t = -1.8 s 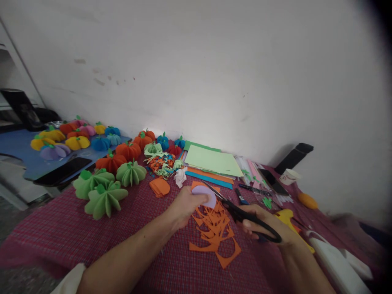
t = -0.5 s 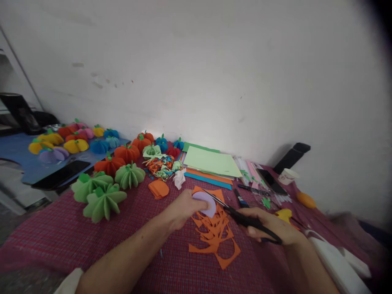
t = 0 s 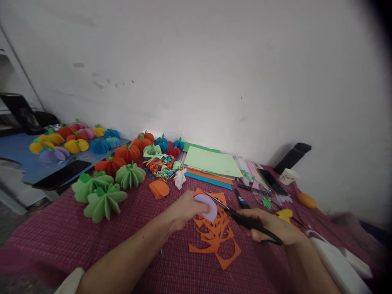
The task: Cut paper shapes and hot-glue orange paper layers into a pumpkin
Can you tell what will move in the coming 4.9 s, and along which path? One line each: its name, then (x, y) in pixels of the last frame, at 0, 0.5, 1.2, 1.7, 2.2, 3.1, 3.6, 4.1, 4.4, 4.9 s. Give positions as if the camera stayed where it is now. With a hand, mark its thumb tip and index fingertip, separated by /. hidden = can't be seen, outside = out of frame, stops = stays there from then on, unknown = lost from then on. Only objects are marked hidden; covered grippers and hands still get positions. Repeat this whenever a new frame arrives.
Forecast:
black scissors: (237, 216) (236, 216) (237, 217) (238, 217) (260, 200) (224, 204) (239, 194) (238, 196) (236, 196) (240, 205)
orange paper stack with lilac top layer: (207, 206) (206, 206) (207, 208) (206, 205) (205, 205) (214, 225) (220, 206) (219, 210) (218, 210) (197, 187)
left hand: (211, 212)/(214, 208) (211, 210)/(214, 207) (212, 213)/(214, 209) (211, 211)/(214, 207) (210, 210)/(211, 207) (214, 230)/(215, 226) (228, 211)/(225, 203) (225, 206)/(225, 205) (222, 206)/(222, 207) (202, 182)/(200, 181)
right hand: (254, 238)/(230, 221) (252, 238)/(228, 219) (251, 236)/(228, 221) (255, 240)/(229, 221) (260, 217)/(249, 202) (215, 223)/(219, 206) (226, 207)/(232, 196) (224, 209)/(230, 197) (223, 211)/(227, 198) (241, 217)/(235, 217)

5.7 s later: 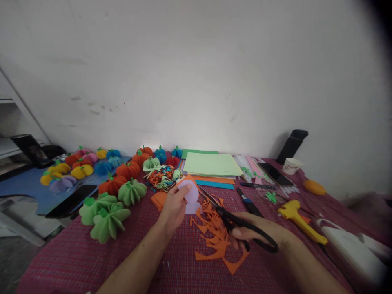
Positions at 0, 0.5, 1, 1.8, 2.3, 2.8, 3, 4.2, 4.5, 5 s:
black scissors: (228, 217) (220, 214) (217, 211) (220, 210) (236, 213) (230, 214) (225, 215) (216, 211) stops
orange paper stack with lilac top layer: (189, 190) (198, 199) (198, 200) (197, 200) (190, 193) (190, 193) (193, 196) (198, 200) stops
left hand: (193, 185)/(192, 185) (201, 192)/(201, 192) (202, 194)/(201, 193) (200, 193)/(199, 192) (193, 187)/(191, 187) (193, 187)/(192, 187) (196, 190)/(195, 189) (200, 193)/(199, 193) stops
right hand: (233, 234)/(228, 235) (223, 228)/(218, 228) (218, 227)/(216, 227) (221, 226)/(210, 213) (240, 229)/(228, 222) (234, 228)/(229, 229) (229, 229)/(225, 229) (218, 224)/(218, 226) stops

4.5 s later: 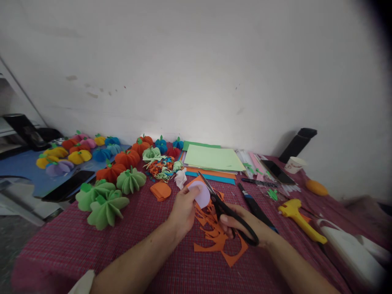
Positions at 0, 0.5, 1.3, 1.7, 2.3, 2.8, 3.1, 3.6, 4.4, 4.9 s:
black scissors: (219, 205) (219, 205) (220, 206) (220, 206) (227, 207) (231, 211) (229, 211) stops
orange paper stack with lilac top layer: (201, 194) (200, 194) (201, 193) (201, 193) (201, 195) (201, 197) (203, 200) stops
left hand: (203, 186)/(202, 187) (203, 187)/(202, 186) (204, 186)/(202, 186) (204, 186)/(202, 186) (206, 188)/(204, 187) (208, 192)/(205, 190) (211, 195)/(208, 195) (211, 196)/(208, 196) (209, 196)/(207, 195) (209, 195)/(205, 194)
right hand: (220, 218)/(221, 221) (220, 219)/(221, 220) (221, 218)/(220, 221) (222, 219)/(225, 224) (230, 220)/(234, 225) (238, 226)/(231, 227) (236, 225)/(230, 228) (234, 221)/(234, 231) (232, 223)/(228, 226) (232, 223)/(230, 227)

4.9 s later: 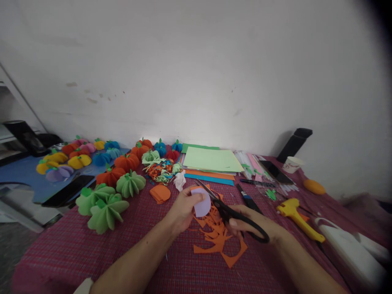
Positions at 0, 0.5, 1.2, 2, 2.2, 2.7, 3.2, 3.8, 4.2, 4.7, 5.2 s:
black scissors: (224, 211) (227, 210) (235, 213) (236, 215) (240, 216) (244, 217) (244, 217) (244, 216) (240, 203) (228, 211) (227, 212)
orange paper stack with lilac top layer: (202, 203) (201, 202) (203, 207) (204, 209) (205, 211) (206, 218) (206, 219) (206, 219) (205, 214) (200, 195) (201, 196)
left hand: (207, 197)/(204, 195) (208, 197)/(204, 197) (210, 204)/(209, 203) (211, 206)/(209, 205) (211, 208)/(211, 207) (211, 218)/(212, 214) (211, 218)/(211, 214) (210, 218)/(211, 215) (211, 212)/(211, 209) (205, 191)/(204, 191) (204, 189)/(203, 189)
right hand: (230, 223)/(229, 228) (232, 223)/(236, 231) (240, 228)/(233, 228) (238, 227)/(237, 230) (243, 229)/(236, 228) (251, 230)/(240, 228) (247, 230)/(242, 229) (248, 232)/(248, 230) (239, 214)/(237, 212) (236, 220)/(233, 214) (214, 194)/(210, 202)

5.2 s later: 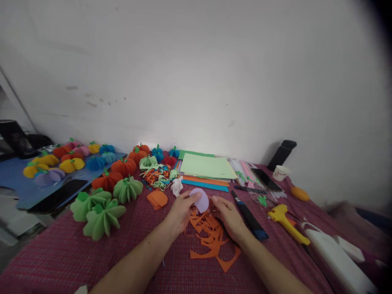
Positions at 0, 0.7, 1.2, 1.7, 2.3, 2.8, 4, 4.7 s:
black scissors: (219, 219) (219, 219) (219, 219) (219, 219) (201, 209) (211, 215) (269, 251) (289, 259)
orange paper stack with lilac top layer: (200, 200) (206, 197) (183, 187) (158, 195) stops
lilac paper template: (188, 206) (188, 206) (188, 206) (188, 206) (188, 206) (188, 206) (191, 203) (201, 203)
left hand: (202, 193)/(201, 194) (203, 194)/(202, 199) (187, 186)/(182, 182) (161, 193)/(160, 187) (193, 213)/(197, 206) (189, 212)/(195, 198) (186, 206)/(193, 200) (200, 211)/(206, 205)
right hand: (211, 198)/(207, 207) (215, 200)/(214, 209) (212, 204)/(209, 204) (215, 204)/(212, 203) (218, 216)/(211, 201) (223, 218)/(218, 203) (285, 268)/(259, 245) (203, 205)/(206, 209)

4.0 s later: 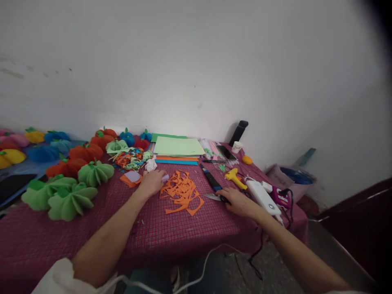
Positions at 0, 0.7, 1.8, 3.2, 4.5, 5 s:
black scissors: (224, 199) (233, 198) stops
lilac paper template: (165, 178) (172, 175) (179, 169) (195, 169) stops
left hand: (160, 180)/(166, 175) (172, 180)/(177, 175) (168, 168)/(168, 171) (171, 182)/(172, 184) (172, 185)/(182, 181) (162, 178)/(170, 170)
right hand: (230, 204)/(216, 195) (174, 175)/(177, 179) (184, 170)/(184, 174) (185, 175)/(183, 169) (182, 176)/(179, 174) (199, 208)/(183, 186)

